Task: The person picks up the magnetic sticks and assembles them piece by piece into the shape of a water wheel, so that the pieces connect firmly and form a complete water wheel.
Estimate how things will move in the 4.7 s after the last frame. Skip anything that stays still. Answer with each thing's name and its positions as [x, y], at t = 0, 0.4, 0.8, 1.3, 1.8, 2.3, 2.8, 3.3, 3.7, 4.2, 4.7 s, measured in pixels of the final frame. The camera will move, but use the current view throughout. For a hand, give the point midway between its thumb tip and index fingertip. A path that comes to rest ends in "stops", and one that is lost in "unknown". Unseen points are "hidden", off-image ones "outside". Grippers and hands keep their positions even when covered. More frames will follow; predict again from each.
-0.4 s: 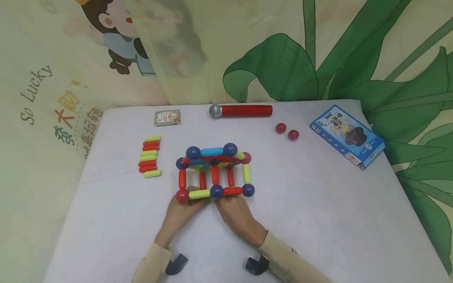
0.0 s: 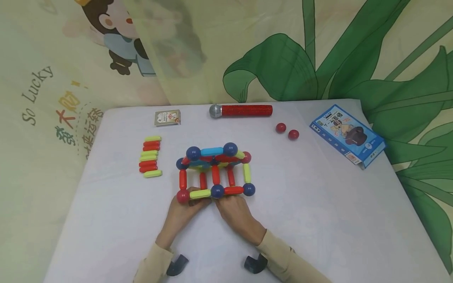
yellow-green magnetic stick: [152, 174] [152, 174] [152, 174] [154, 175] [157, 178] [254, 205] [258, 193] hidden hidden hidden hidden
left hand: [206, 197] [204, 196] [201, 198] [152, 177] [159, 181] [250, 209] [246, 190] [250, 192] [252, 190] [244, 188] [149, 168]
right hand: [215, 200] [216, 200] [216, 203] [244, 206] [261, 196] [252, 200] [254, 188] [249, 184] [245, 183] [240, 183] [236, 184]

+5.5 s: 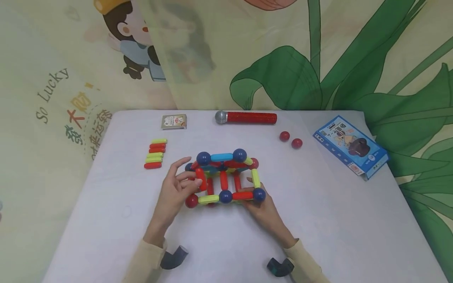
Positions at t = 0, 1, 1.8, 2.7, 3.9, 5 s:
red magnetic stick: [153, 165] [153, 165] [156, 166] [215, 196] stops
red magnetic ball: [297, 143] [297, 143] [297, 143] [297, 143] [297, 144] [202, 197]
left hand: [193, 169] [185, 164] [158, 167] [205, 191] [197, 174] [197, 174]
right hand: [243, 191] [242, 191] [242, 191] [242, 190] [296, 139] [205, 196]

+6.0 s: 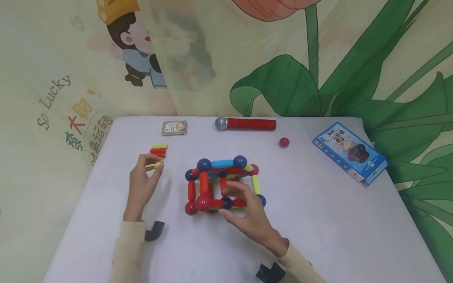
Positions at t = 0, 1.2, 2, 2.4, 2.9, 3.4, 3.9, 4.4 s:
yellow-green magnetic stick: [155, 164] [231, 183] [244, 183] [245, 180] stops
yellow-green magnetic stick: [156, 160] [156, 160] [156, 160] [158, 160] [157, 164] [189, 176] [239, 197] [243, 201]
left hand: [161, 164] [226, 188] [166, 158] [159, 164] [155, 165] [189, 177] [229, 196] [164, 162]
right hand: [222, 199] [236, 180] [247, 172] [246, 167] [258, 168] [263, 185] [251, 194] [250, 202]

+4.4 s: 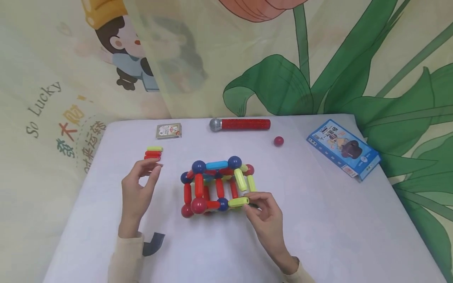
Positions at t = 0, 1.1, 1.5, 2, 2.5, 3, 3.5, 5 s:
red magnetic stick: [152, 158] [152, 158] [152, 158] [152, 158] [152, 158] [153, 158] [158, 160] [193, 209]
red magnetic ball: [279, 141] [275, 142] [269, 173] [248, 198] stops
left hand: [158, 166] [201, 159] [206, 166] [206, 166] [173, 153] [152, 160] [158, 161] [194, 209]
right hand: [246, 203] [276, 139] [273, 169] [253, 196] [257, 192] [273, 183] [273, 181] [262, 184]

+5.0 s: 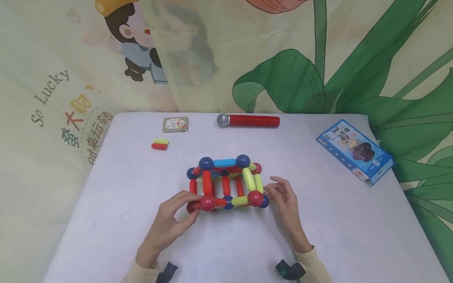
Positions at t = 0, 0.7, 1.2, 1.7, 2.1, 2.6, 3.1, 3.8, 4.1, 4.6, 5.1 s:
red magnetic stick: [159, 146] [161, 147] [162, 153] [216, 191] [228, 198] stops
yellow-green magnetic stick: [161, 141] [161, 141] [161, 141] [161, 141] [161, 141] [161, 141] [161, 141] [162, 142] [164, 142] [209, 152] [245, 164]
left hand: [200, 207] [160, 148] [163, 151] [216, 190] [233, 202] [231, 204] [232, 206] [160, 140] [163, 142] [206, 152] [236, 164]
right hand: [269, 184] [271, 183] [270, 183] [272, 182] [273, 182] [259, 195] [251, 195] [279, 185] [283, 183] [274, 163] [246, 166]

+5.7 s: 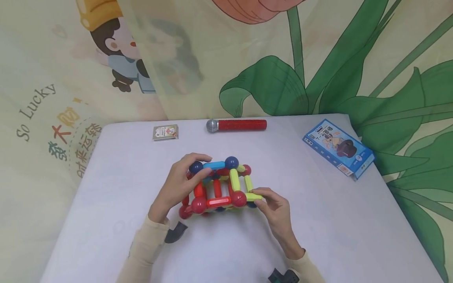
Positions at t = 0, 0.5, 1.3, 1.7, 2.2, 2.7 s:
left hand: [209, 167] [210, 167] [210, 167] [210, 166] [193, 166] unknown

